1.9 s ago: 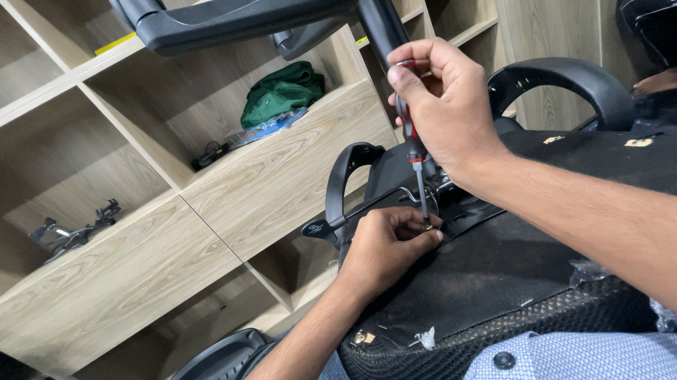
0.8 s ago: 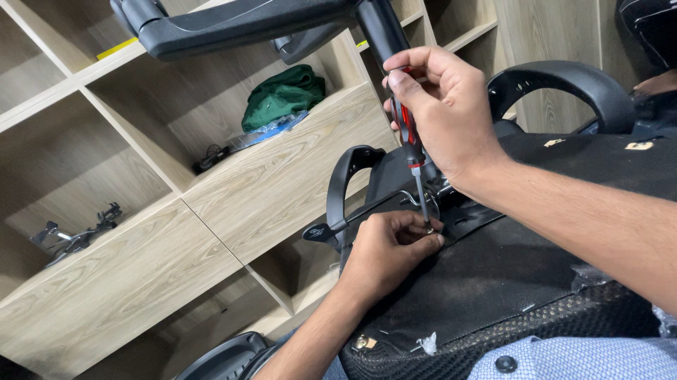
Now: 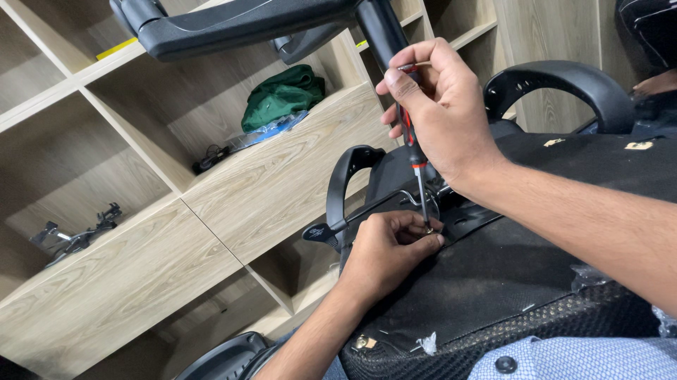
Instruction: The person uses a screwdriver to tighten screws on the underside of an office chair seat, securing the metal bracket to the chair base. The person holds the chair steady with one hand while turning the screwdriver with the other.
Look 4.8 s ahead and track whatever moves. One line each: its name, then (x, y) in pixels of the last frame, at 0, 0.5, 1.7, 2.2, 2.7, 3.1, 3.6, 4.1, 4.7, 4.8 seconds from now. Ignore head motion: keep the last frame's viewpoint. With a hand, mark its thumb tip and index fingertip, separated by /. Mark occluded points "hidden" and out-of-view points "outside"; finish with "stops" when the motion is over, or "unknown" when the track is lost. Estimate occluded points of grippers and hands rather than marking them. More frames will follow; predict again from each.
right hand: (391, 73)/(394, 69) (381, 81)/(385, 71) (380, 85)/(389, 72) (381, 84)/(390, 71) (381, 83)/(391, 73) (383, 82)/(393, 71) (384, 81)/(394, 70) (385, 82)/(394, 68) (397, 79)/(407, 63) (409, 71)/(419, 59)

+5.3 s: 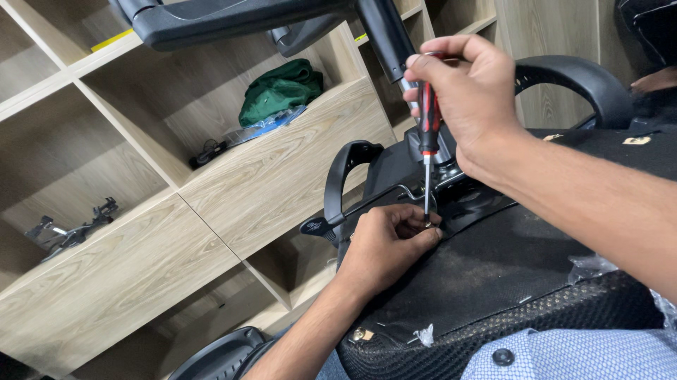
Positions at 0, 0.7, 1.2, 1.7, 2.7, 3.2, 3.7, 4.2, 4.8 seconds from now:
red and black screwdriver: (428, 139) (417, 143) stops
right hand: (414, 61)/(423, 52) (408, 56)/(397, 60) (401, 66)/(397, 61) (385, 75)/(394, 60) (408, 61)/(397, 60) (394, 69)/(400, 60) (385, 78)/(395, 68) (407, 57)/(395, 56) (394, 70)/(396, 60)

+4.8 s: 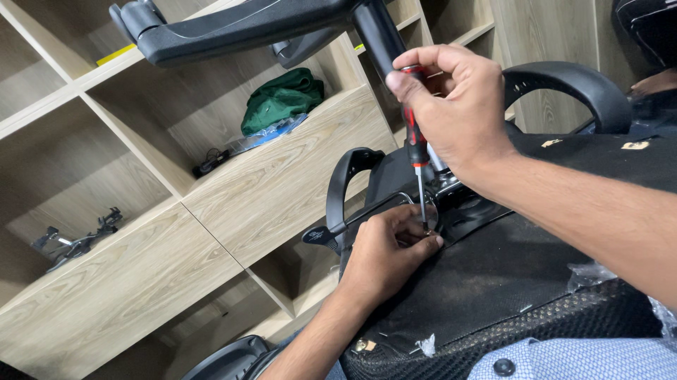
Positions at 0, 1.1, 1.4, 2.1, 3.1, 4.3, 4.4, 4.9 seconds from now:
red and black screwdriver: (417, 151) (416, 151) (417, 152) (413, 153) (412, 153) (396, 160) (393, 163) (388, 173)
left hand: (438, 242)/(431, 215) (440, 244)/(437, 225) (440, 245)/(436, 226) (441, 243)/(437, 223) (440, 244)/(431, 231) (442, 244)/(430, 237) (444, 245)/(433, 234) (440, 244)/(433, 226)
right hand: (392, 78)/(394, 68) (403, 68)/(394, 69) (385, 86)/(387, 76) (380, 87)/(390, 74) (390, 80)/(381, 76) (366, 95)/(353, 89) (353, 107)/(349, 95) (341, 127)/(342, 98)

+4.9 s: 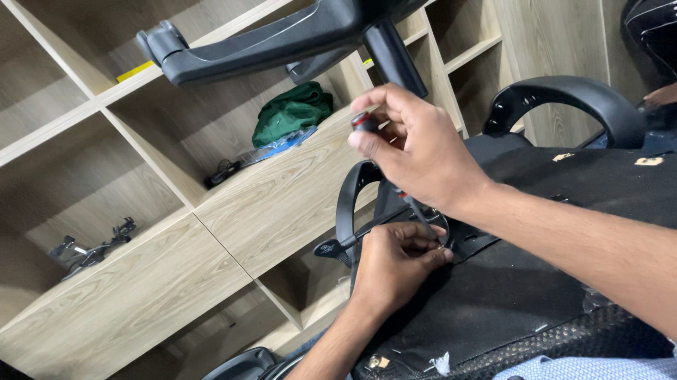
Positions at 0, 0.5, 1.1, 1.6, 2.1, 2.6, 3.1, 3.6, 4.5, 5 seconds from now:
red and black screwdriver: (398, 186) (411, 170) (413, 172) (416, 175) (421, 170) (428, 168) (428, 194) (468, 160) (519, 118) (518, 114)
small metal screw: (441, 247) (439, 244) (439, 248) (442, 248) (443, 247) (444, 244) (438, 248) (433, 250) (494, 227) (490, 233)
left hand: (449, 255)/(441, 237) (451, 253)/(442, 242) (454, 254)/(452, 237) (456, 257)/(450, 243) (459, 259)/(450, 248) (460, 256)/(452, 247) (455, 254)/(451, 235) (447, 254)/(444, 236) (502, 211)/(496, 213) (485, 221)/(479, 222)
right hand: (352, 141)/(353, 113) (370, 116)/(373, 103) (373, 126)/(381, 103) (381, 120)/(385, 103) (400, 108)/(393, 99) (414, 98)/(406, 90) (391, 136)/(400, 115) (432, 101)/(449, 82) (475, 49)/(480, 50) (477, 44)/(475, 52)

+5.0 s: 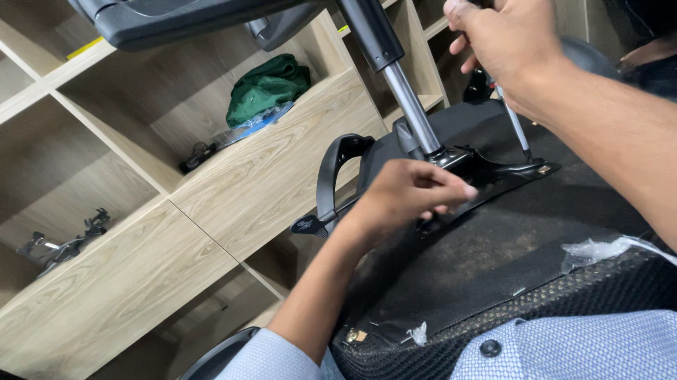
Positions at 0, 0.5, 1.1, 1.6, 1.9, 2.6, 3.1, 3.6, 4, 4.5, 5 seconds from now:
red and black screwdriver: (496, 82) (502, 80) (501, 91) (501, 92) (502, 94) (507, 91) (498, 85) (495, 91) stops
left hand: (466, 196)/(461, 197) (434, 156)/(439, 163) (544, 159)/(533, 157) (545, 158)/(539, 156) (547, 161)/(539, 156) (553, 168)/(542, 156) (554, 166)/(541, 155) (554, 167)/(542, 156) (555, 166)/(543, 158) (556, 160)/(540, 156) (555, 160)/(542, 154)
right hand: (451, 8)/(450, 16) (459, 5)/(455, 16) (459, 26)/(459, 13) (457, 28)/(462, 19) (445, 35)/(456, 22) (446, 22)/(462, 18) outside/(458, 13) outside/(451, 16) (448, 21)/(446, 15) (441, 27)/(448, 22) (445, 17)/(450, 19)

